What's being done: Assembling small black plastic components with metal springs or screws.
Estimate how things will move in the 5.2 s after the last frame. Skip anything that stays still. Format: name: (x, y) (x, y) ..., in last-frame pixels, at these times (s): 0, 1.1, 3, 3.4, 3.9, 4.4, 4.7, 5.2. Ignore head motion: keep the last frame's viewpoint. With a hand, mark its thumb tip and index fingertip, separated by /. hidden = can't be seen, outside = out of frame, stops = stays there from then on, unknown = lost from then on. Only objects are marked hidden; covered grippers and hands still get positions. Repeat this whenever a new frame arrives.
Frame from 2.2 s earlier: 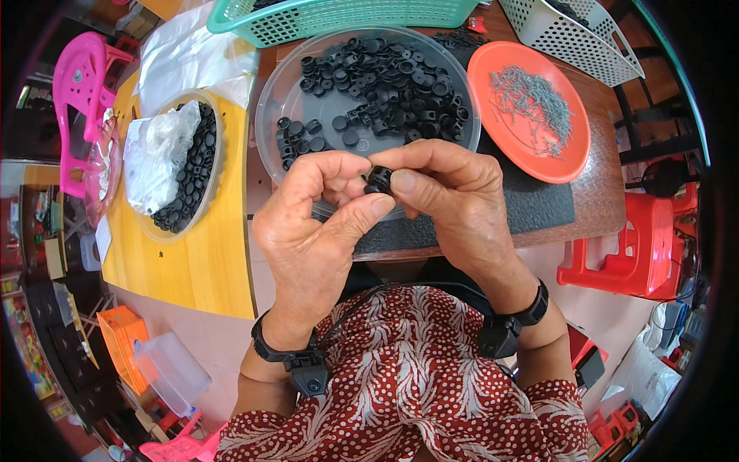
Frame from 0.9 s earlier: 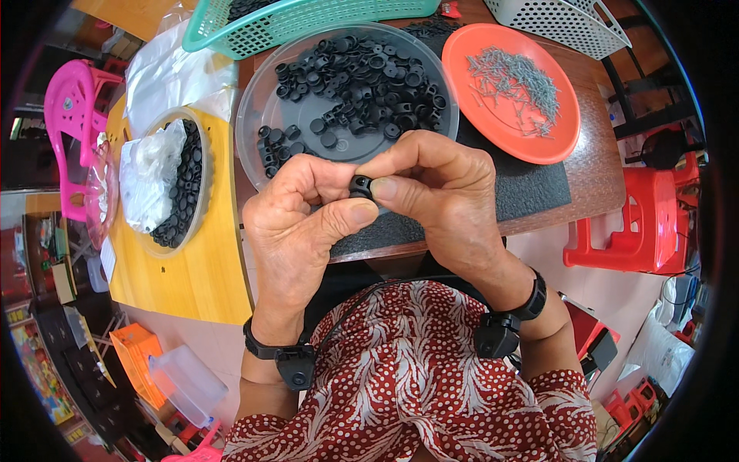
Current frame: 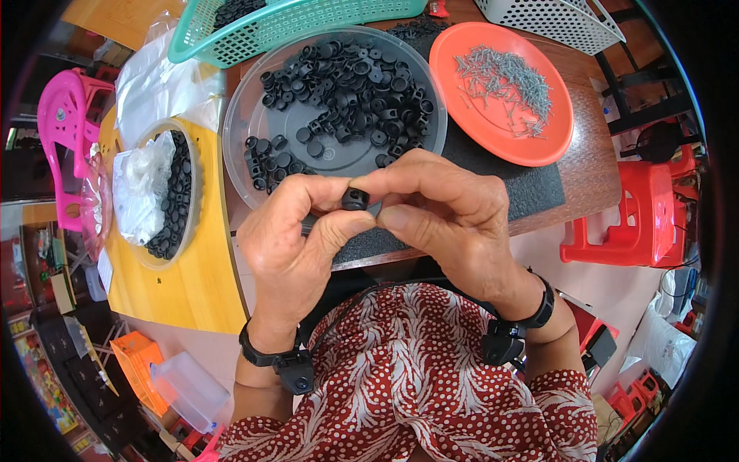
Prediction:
black plastic toggle assembly: (356, 199) (344, 194) (361, 222) (368, 206) stops
left hand: (368, 214)/(341, 197) (319, 193)/(352, 185) (366, 239)/(344, 191) (370, 218)/(336, 172) (366, 218)/(340, 184) (369, 229)/(338, 197) (372, 229)/(340, 197) (374, 231)/(345, 201)
right hand: (389, 218)/(372, 197) (380, 197)/(364, 176) (379, 236)/(362, 193) (376, 219)/(366, 181) (380, 216)/(374, 184) (386, 211)/(376, 179) stops

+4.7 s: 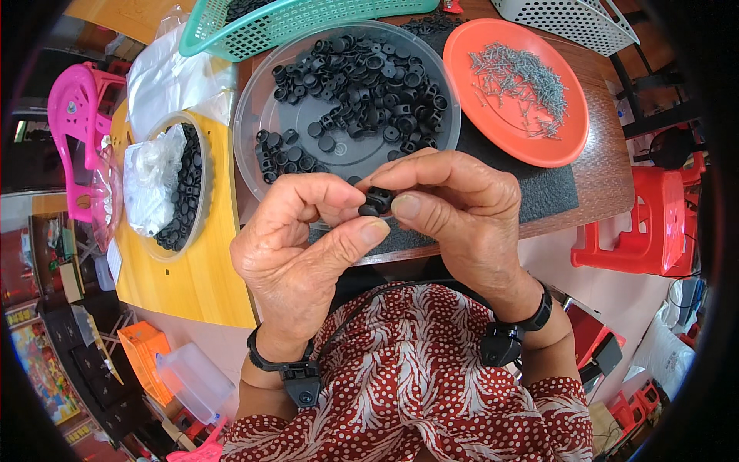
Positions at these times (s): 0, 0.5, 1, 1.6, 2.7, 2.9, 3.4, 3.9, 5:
black plastic toggle assembly: (376, 202) (376, 204) (378, 203) (379, 203) (389, 205) (389, 207) (393, 200) (389, 203) (365, 184)
left hand: (380, 227)/(349, 193) (383, 229)/(354, 197) (384, 229)/(355, 197) (387, 225)/(359, 198) (390, 228)/(358, 200) (390, 228)/(354, 189) (404, 214)/(364, 190) (404, 218)/(362, 192) (378, 198)/(354, 164)
right hand: (394, 208)/(384, 183) (394, 206)/(386, 182) (396, 199)/(386, 178) (396, 204)/(387, 183) (402, 208)/(400, 189) (403, 210)/(401, 190) (406, 201)/(404, 181) (404, 202)/(398, 188) (396, 191)/(384, 152)

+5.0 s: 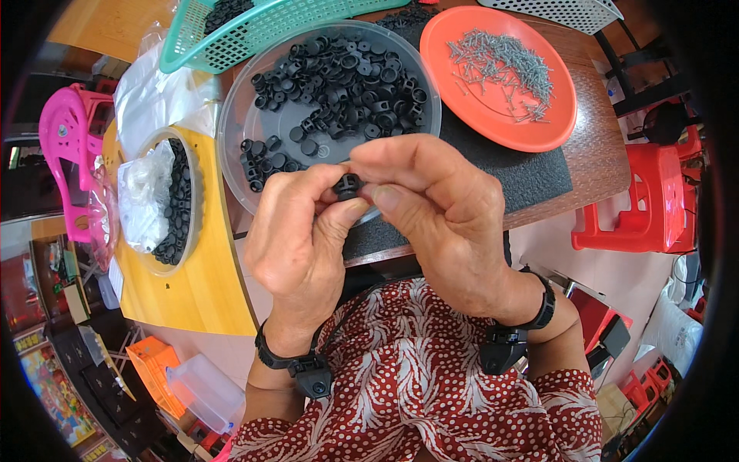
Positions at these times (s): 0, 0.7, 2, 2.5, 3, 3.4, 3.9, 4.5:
black plastic toggle assembly: (348, 186) (319, 185) (386, 138) hidden hidden hidden hidden hidden
round black plastic plunger piece: hidden hidden hidden hidden hidden hidden (324, 144) (357, 178)
left hand: (363, 199)/(335, 167) (300, 201)/(331, 182) (371, 210)/(336, 156) (290, 155)/(277, 135) (306, 143)/(299, 128) (318, 139)/(316, 122) (325, 159)/(315, 136) (361, 193)/(347, 158)
right hand: (378, 191)/(363, 153) (342, 227)/(337, 153) (404, 155)/(405, 124) outside outside (539, 30)/(528, 16) (530, 88)/(517, 71) (383, 182)/(381, 159)

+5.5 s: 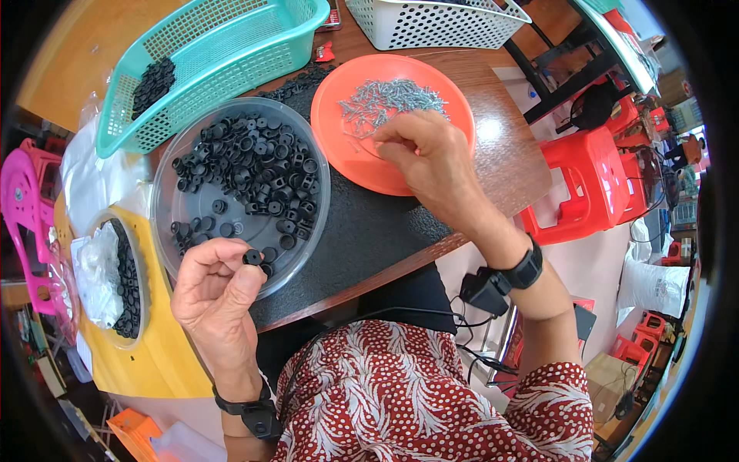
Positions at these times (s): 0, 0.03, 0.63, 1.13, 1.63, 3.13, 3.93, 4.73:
round black plastic plunger piece: (253, 258) (253, 256) (246, 255) (252, 257) (259, 264) (191, 271) (218, 283) (236, 275)
small metal spring: hidden hidden hidden (287, 229) (269, 263) (198, 264) (230, 276) hidden
round black plastic housing cap: hidden hidden hidden hidden hidden (221, 233) (243, 268) (245, 266)
left hand: (251, 266)/(232, 242) (254, 265)/(233, 241) (246, 264)/(229, 240) (249, 269)/(240, 240) (264, 276)/(248, 248) (186, 278)/(183, 261) (224, 292)/(209, 275) (240, 283)/(221, 271)
right hand: (386, 146)/(384, 138) (385, 140)/(384, 133) (368, 137)/(368, 135) (305, 232)/(300, 213) (287, 261)/(286, 246) (233, 242)/(225, 222) (253, 263)/(236, 256) (261, 264)/(243, 253)

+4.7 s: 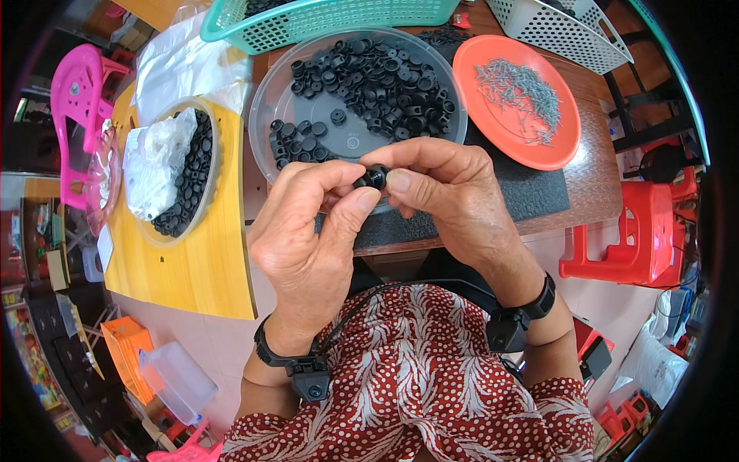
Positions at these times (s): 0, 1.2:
left hand: (365, 192)/(351, 171) (380, 198)/(361, 169)

